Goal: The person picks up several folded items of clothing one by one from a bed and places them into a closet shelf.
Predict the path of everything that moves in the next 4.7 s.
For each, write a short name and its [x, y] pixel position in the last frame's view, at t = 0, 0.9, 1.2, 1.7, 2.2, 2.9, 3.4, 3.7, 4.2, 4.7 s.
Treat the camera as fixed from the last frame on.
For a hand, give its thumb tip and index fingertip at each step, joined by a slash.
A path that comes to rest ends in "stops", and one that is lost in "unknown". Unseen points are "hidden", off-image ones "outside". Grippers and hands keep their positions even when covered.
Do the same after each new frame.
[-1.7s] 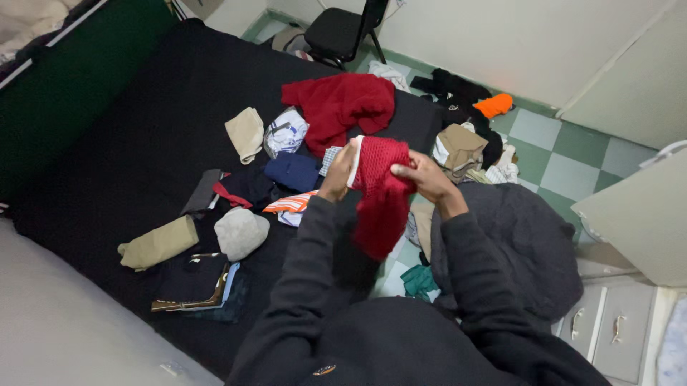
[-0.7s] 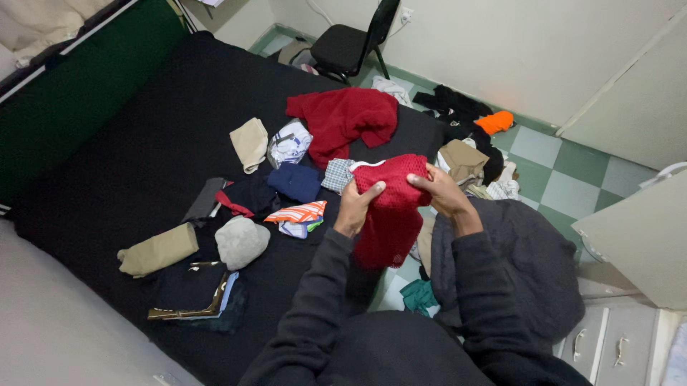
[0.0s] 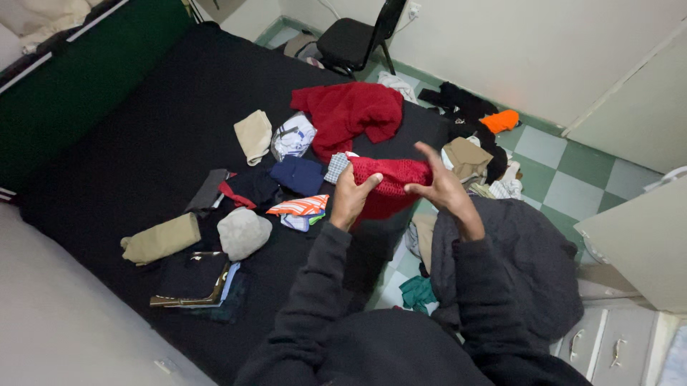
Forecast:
red mesh garment: [389, 182] [399, 189] [390, 188] [392, 170] [386, 170] [395, 173] [388, 180] [396, 176] [407, 181] [446, 172]
left hand: [378, 175]/[373, 167] [368, 177]/[363, 163] [366, 162]/[356, 148] [380, 156]/[353, 124] [352, 143]/[363, 134] [376, 165]/[366, 137] [383, 167]/[379, 141] [378, 171]/[367, 160] [391, 160]/[387, 169] [438, 160]/[436, 158]
right hand: [407, 186]/[421, 145] [421, 175]/[427, 173] [421, 170]/[427, 162] [433, 167]/[416, 149] [409, 160]/[401, 154] [411, 157]/[404, 155] [402, 183]/[407, 158] [413, 166]/[418, 159] [419, 157]/[432, 151] [441, 188]/[449, 170]

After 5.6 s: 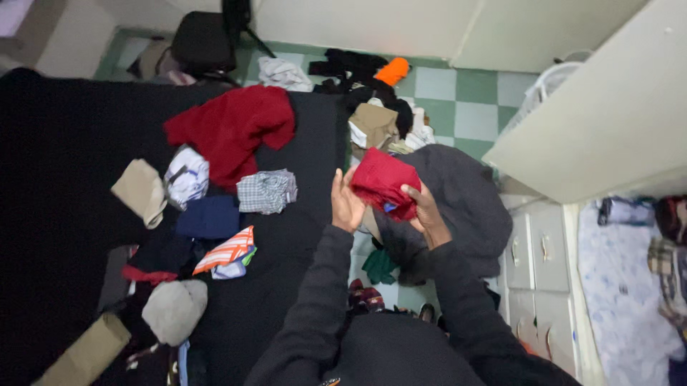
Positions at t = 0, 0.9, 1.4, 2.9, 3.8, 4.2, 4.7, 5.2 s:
red mesh garment: [384, 182] [443, 197] [483, 214] outside outside outside hidden hidden
left hand: [339, 173]/[361, 164] [451, 186]/[449, 174] [495, 191]/[496, 187] [621, 205]/[622, 208] [566, 177]/[569, 178] [535, 159]/[538, 156] [375, 183]/[385, 183] [278, 278]/[294, 265]
right hand: [403, 187]/[398, 170] [469, 212]/[472, 196] [519, 227]/[519, 213] outside outside [534, 169]/[526, 161] [387, 187]/[379, 190] [295, 265]/[294, 273]

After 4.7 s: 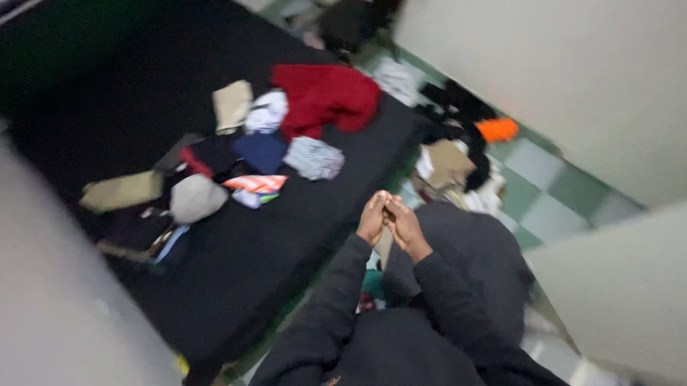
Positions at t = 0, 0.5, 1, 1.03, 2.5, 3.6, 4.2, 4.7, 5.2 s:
black shirt with teddy bear print: [134, 231] [134, 231] [134, 231] [134, 231] [134, 231] [131, 225] [140, 225] [138, 203] [199, 192]
left hand: [383, 193]/[391, 198] [257, 211]/[275, 210] [226, 200]/[234, 192] [222, 200]/[231, 192] [116, 245]/[123, 243] [119, 225]/[130, 230] [103, 240]/[120, 230] [93, 212]/[107, 202] [165, 191]/[175, 179]
right hand: [391, 203]/[383, 201] [276, 212]/[272, 217] [237, 198]/[234, 203] [234, 198]/[231, 204] [136, 229]/[135, 235] [138, 225]/[139, 238] [127, 220]/[127, 224] [162, 199]/[165, 201] [195, 196]/[200, 185]

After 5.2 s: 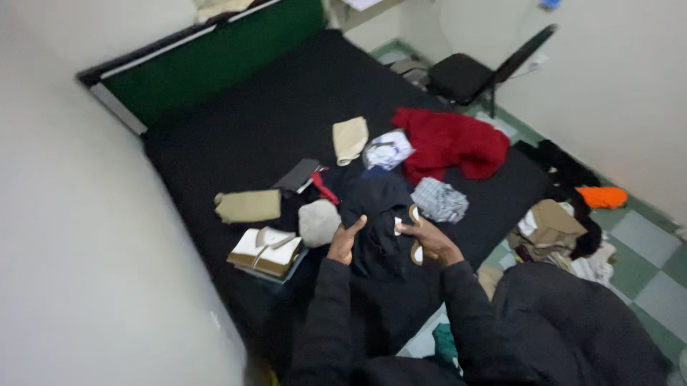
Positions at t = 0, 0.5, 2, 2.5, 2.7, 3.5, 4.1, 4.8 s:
black shirt with teddy bear print: [379, 223] [472, 208] [589, 247] [631, 237] [655, 265] outside outside outside
left hand: [365, 219]/[361, 206] [477, 222]/[446, 195] [601, 218]/[589, 214] [655, 236]/[671, 258] [686, 256]/outside outside outside outside
right hand: [400, 229]/[396, 218] [485, 226]/[491, 224] [645, 251]/[656, 244] [660, 261]/outside [666, 277]/outside outside outside outside

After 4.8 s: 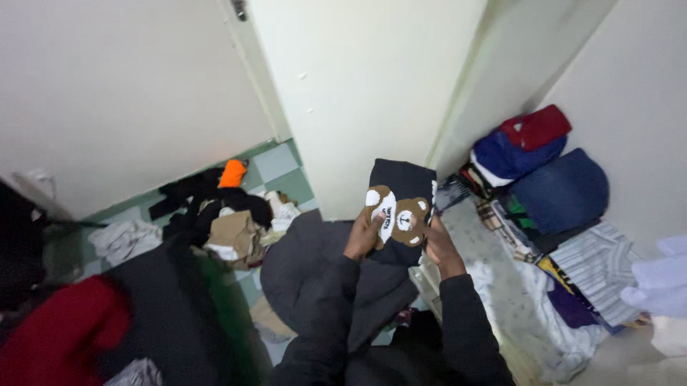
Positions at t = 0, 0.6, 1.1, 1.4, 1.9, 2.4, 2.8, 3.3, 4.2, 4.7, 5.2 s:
black shirt with teddy bear print: [398, 212] [490, 202] [526, 131] [516, 143] [516, 143] hidden hidden hidden hidden hidden hidden
left hand: [385, 214]/[385, 202] [461, 199]/[462, 194] [438, 195]/[441, 193] [425, 188]/[428, 186] [331, 212]/[337, 205] [204, 332]/[221, 317] outside outside outside outside outside
right hand: [413, 219]/[413, 201] [515, 195]/[520, 187] [549, 117]/[559, 110] [454, 175]/[453, 173] [339, 210]/[329, 215] [215, 324]/[213, 335] outside outside outside outside outside

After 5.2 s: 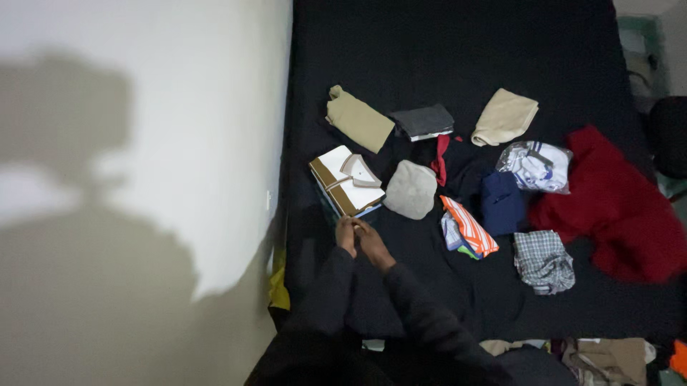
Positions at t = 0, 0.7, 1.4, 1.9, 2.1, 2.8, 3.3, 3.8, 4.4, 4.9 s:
white and brown polo shirt: [347, 180] [349, 178] [349, 177] [358, 190] [363, 205] [433, 225] [500, 281] [580, 363] outside outside
left hand: [349, 212]/[353, 211] [350, 195]/[346, 194] [350, 188]/[353, 191] [331, 195]/[346, 191] [327, 196]/[348, 189] [395, 213]/[407, 208] [474, 240]/[515, 254] [552, 328]/[602, 353] [602, 382]/outside outside
right hand: [357, 229]/[350, 222] [354, 203]/[350, 199] [374, 191]/[362, 192] [364, 193]/[365, 188] [372, 208]/[371, 201] [484, 267]/[461, 244] [568, 341]/[557, 312] outside outside outside

